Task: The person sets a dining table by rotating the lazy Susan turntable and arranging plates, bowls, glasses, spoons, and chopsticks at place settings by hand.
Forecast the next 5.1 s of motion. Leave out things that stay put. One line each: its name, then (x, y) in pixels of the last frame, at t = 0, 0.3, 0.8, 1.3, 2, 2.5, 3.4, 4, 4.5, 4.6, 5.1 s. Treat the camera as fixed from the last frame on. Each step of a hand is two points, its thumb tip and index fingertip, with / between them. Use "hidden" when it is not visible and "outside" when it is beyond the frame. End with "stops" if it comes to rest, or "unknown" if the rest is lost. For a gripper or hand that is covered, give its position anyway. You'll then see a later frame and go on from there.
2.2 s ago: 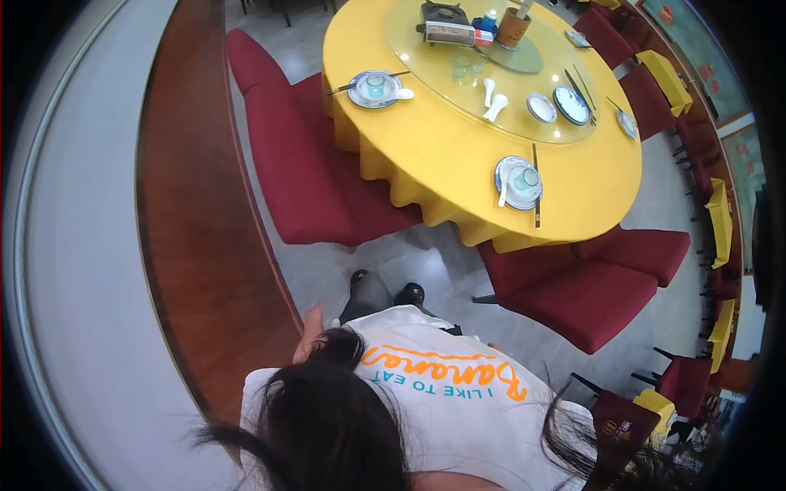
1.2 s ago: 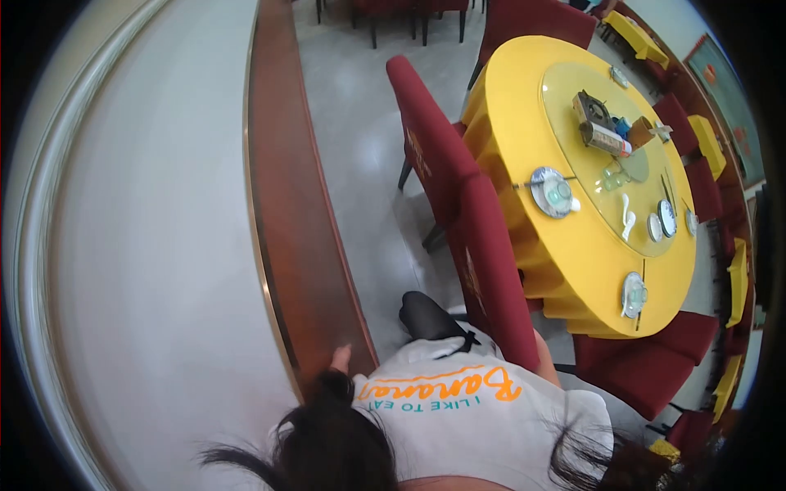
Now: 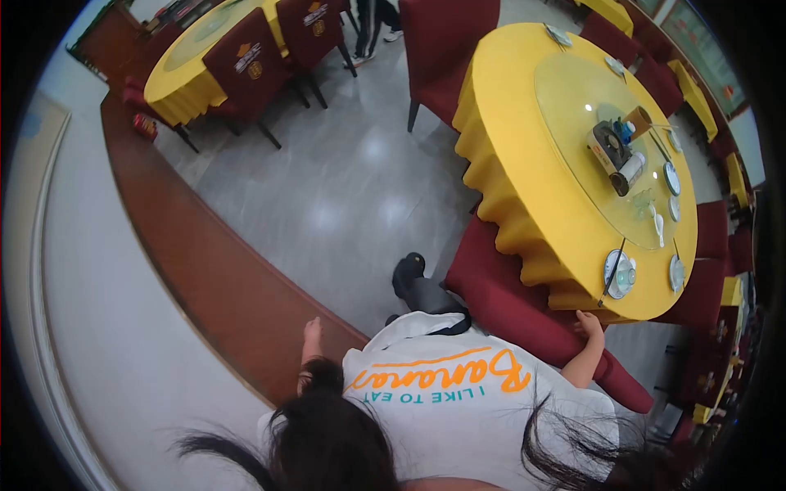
glass lazy Susan turntable: (608, 150) (608, 150) (608, 150) (608, 150) (608, 150) (604, 148) (605, 147) (605, 153) (609, 160) (611, 163) (611, 167)
left hand: (319, 316)/(320, 320) (342, 277)/(340, 278) (398, 153)/(394, 158) (372, 135)/(366, 142) (527, 108)/(524, 113) (549, 122)/(546, 130) (536, 93)/(538, 100) (536, 111)/(541, 121) (539, 133)/(542, 144) (540, 136)/(543, 148) (548, 147)/(550, 156)
right hand: (578, 314)/(576, 321) (583, 305)/(581, 314) (583, 304)/(596, 309) (542, 296)/(553, 336) (552, 312)/(565, 346) (557, 307)/(562, 343) (551, 312)/(544, 347) (577, 212)/(595, 221) (566, 189)/(582, 190) (564, 189)/(581, 190) (550, 178)/(567, 180)

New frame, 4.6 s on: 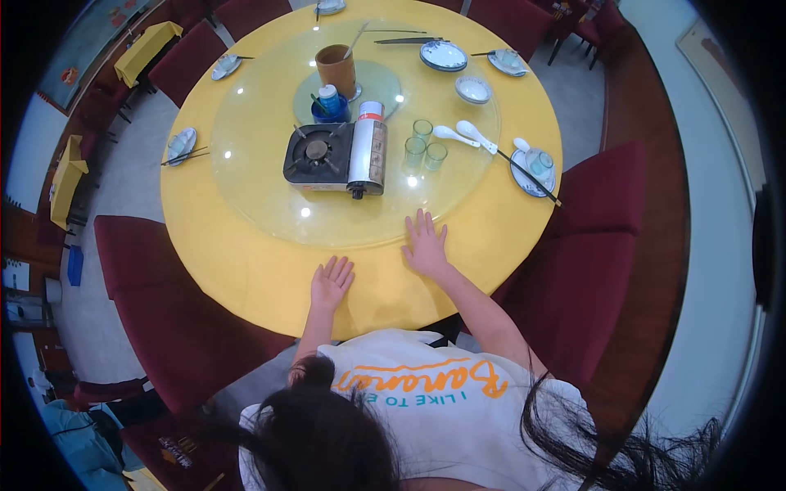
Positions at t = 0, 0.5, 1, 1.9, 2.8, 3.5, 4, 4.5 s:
glass lazy Susan turntable: (356, 128) (366, 132) (380, 136) (402, 145) (405, 156) stops
blue and white plate: (443, 55) (443, 55) (443, 55) (443, 55) (443, 55) (466, 184) (459, 187) (461, 193)
left hand: (319, 265)/(334, 257) (333, 251)/(344, 242) (345, 250)/(348, 239) (368, 248)/(372, 239) (370, 252)/(374, 241) (369, 257)/(371, 247) stops
right hand: (404, 248)/(409, 218) (387, 267)/(389, 234) (420, 253)/(419, 225) (455, 227)/(453, 221) (439, 257)/(435, 236) (466, 198)/(465, 203) (461, 194)/(460, 205) (464, 200)/(462, 207)

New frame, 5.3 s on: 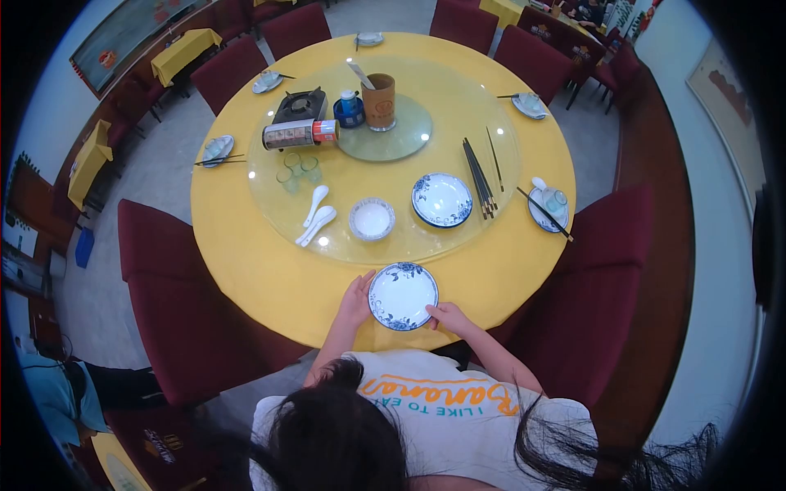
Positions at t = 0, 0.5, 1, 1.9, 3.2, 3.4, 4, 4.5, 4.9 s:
small patterned bowl: (371, 218) (371, 218) (371, 218) (379, 218) (408, 304) (406, 306) (400, 306) stops
left hand: (360, 277)/(377, 273) (367, 284)/(379, 282) (377, 284)/(384, 287) (385, 237)/(374, 195) (413, 329)/(420, 286) (413, 329)/(420, 286) (332, 239)/(317, 220) (303, 241)/(298, 237) (309, 241)/(303, 237)

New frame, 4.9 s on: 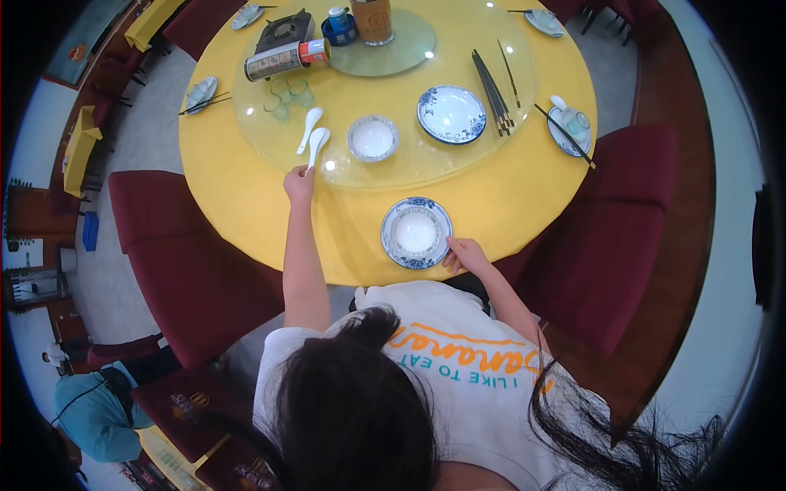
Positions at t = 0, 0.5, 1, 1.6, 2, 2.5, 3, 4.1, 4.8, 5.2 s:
white ceramic spoon: (316, 146) (335, 159) (380, 223) (385, 227) (383, 228) (386, 230) (387, 229) (377, 216) (388, 242) (388, 240)
white ceramic spoon: (314, 146) (324, 159) stops
left hand: (313, 170)/(305, 167) (325, 186)/(327, 184) (372, 252)/(374, 248) (387, 251)/(384, 255) (393, 251)/(380, 235) (391, 258)/(379, 228) (391, 257)/(379, 224) (380, 216)/(372, 211) (392, 235)/(385, 226) (389, 233)/(383, 228)

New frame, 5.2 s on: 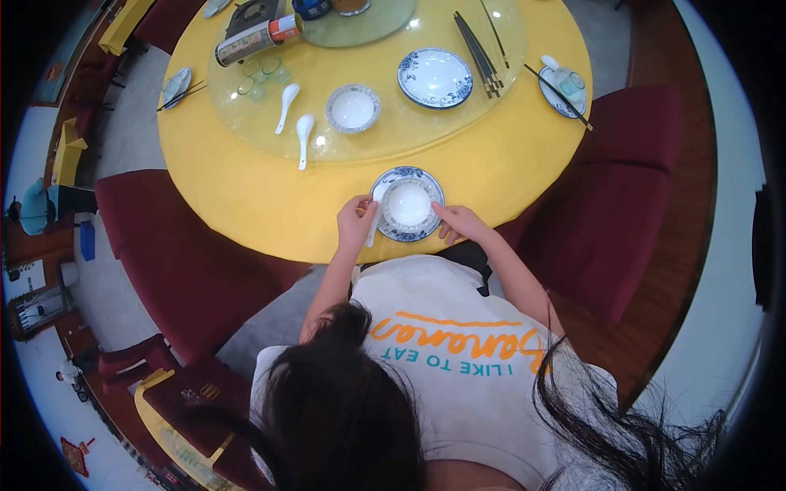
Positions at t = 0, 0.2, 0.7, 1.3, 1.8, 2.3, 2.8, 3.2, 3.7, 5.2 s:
pair of black chopsticks: (475, 55) (475, 55) (475, 51) (467, 50) (467, 73) (467, 87) (448, 185) (429, 199) (430, 209) (432, 208)
left hand: (376, 204)/(369, 200) (365, 202)/(362, 201) (352, 206)/(355, 207) (338, 201)/(345, 205) (336, 211)/(343, 210) (331, 238)/(337, 235) (329, 238)/(339, 236) (329, 239)/(339, 236) (331, 239)/(339, 236) (362, 224)/(368, 218)
right hand: (436, 206)/(444, 224) (464, 164)/(471, 176) (484, 92)/(496, 88) (480, 94)/(490, 98) (474, 120)/(485, 122) (469, 133)/(476, 142) (457, 239)/(456, 246) (440, 256)/(443, 262) (437, 269)/(444, 273) (431, 256)/(431, 258)

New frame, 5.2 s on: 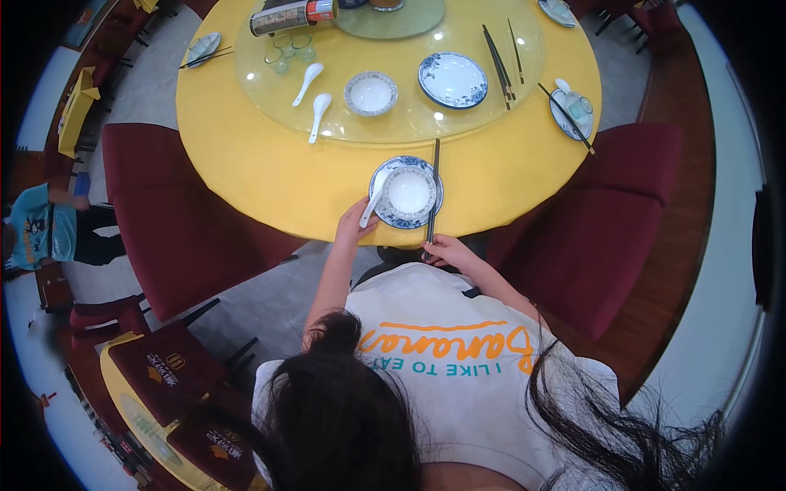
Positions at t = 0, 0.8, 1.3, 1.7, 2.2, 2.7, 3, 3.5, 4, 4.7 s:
small green drinking glass: (276, 60) (276, 60) (276, 60) (276, 60) (276, 60) (276, 60) (276, 60) (302, 69) (305, 81) (392, 189)
left hand: (362, 203)/(369, 200) (360, 205)/(370, 203) (330, 155)/(332, 153) (335, 133)/(341, 132) (334, 133)/(344, 134) (360, 124)/(369, 134) (360, 122)/(373, 131) (317, 72)/(289, 55) (317, 89)/(308, 80) (398, 201)/(392, 194)
right hand: (425, 245)/(424, 249) (434, 249)/(431, 250) (456, 226)/(453, 226) stops

